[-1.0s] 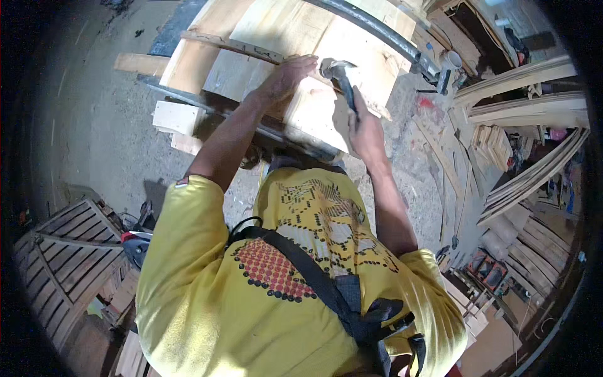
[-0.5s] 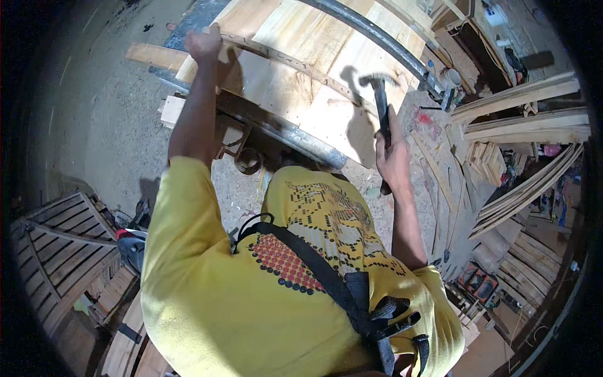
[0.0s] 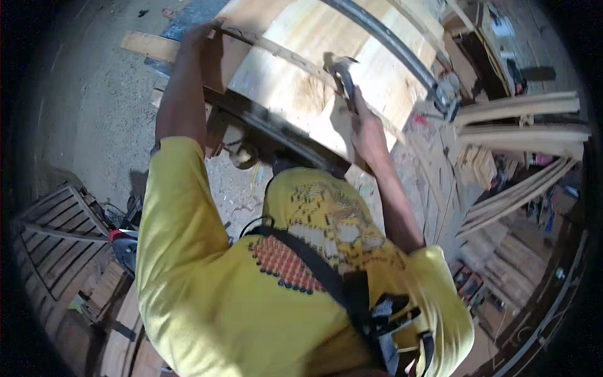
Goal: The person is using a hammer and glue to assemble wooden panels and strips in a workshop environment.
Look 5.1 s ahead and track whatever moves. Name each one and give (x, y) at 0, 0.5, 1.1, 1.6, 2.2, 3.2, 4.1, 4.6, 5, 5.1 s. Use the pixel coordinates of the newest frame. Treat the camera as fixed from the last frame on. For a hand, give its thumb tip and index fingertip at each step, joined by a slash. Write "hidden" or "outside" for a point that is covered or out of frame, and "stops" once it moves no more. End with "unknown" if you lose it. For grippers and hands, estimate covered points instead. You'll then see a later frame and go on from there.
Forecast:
claw hammer with dark handle: (348, 83) (334, 65) outside (257, 20) (218, 19) (253, 57) (405, 159) (388, 160) (441, 183) (447, 188)
left hand: (219, 24)/(211, 30) (223, 25)/(213, 22) (232, 22)/(222, 30) (227, 28)/(214, 33) (222, 27)/(199, 24) (224, 18)/(213, 23) (344, 155)/(336, 148) (344, 157)/(336, 146) (330, 154)/(322, 150) (323, 153)/(316, 151)
right hand: (360, 121)/(360, 92) (353, 115)/(361, 86) (356, 34)/(408, 2) (297, 66)/(304, 36) (276, 45)/(271, 14) (294, 78)/(290, 49) (396, 178)/(410, 156) (375, 183)/(382, 163) (403, 193)/(415, 174) (410, 196)/(421, 179)

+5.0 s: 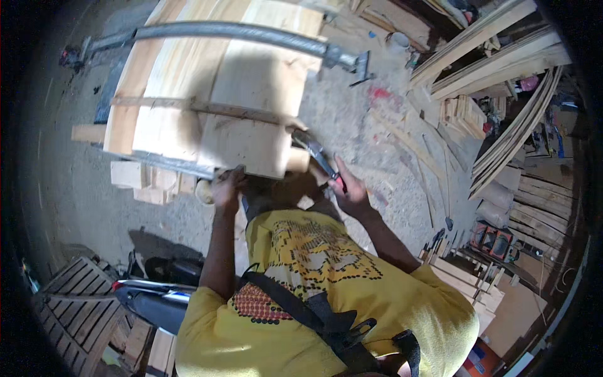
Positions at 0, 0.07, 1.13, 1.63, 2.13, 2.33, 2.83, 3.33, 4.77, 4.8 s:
claw hammer with dark handle: (320, 158) (348, 160) (442, 80) outside outside outside hidden hidden hidden hidden
white glue bottle: outside outside outside outside outside outside outside (281, 10) (228, 143) (227, 143)
left hand: (240, 167)/(236, 164) (236, 168)/(232, 167) (212, 206)/(213, 215) (299, 180)/(296, 185) (388, 173)/(383, 176) (385, 155)/(385, 163) (369, 165)/(371, 164) (253, 168)/(241, 190) (259, 152)/(236, 152) (259, 151)/(236, 151)
right hand: (334, 181)/(339, 156) (349, 182)/(355, 158) (433, 104)/(435, 100) (421, 3)/(422, 1) outside outside outside (266, 26)/(252, 22) (236, 128)/(221, 125) (236, 128)/(220, 125)

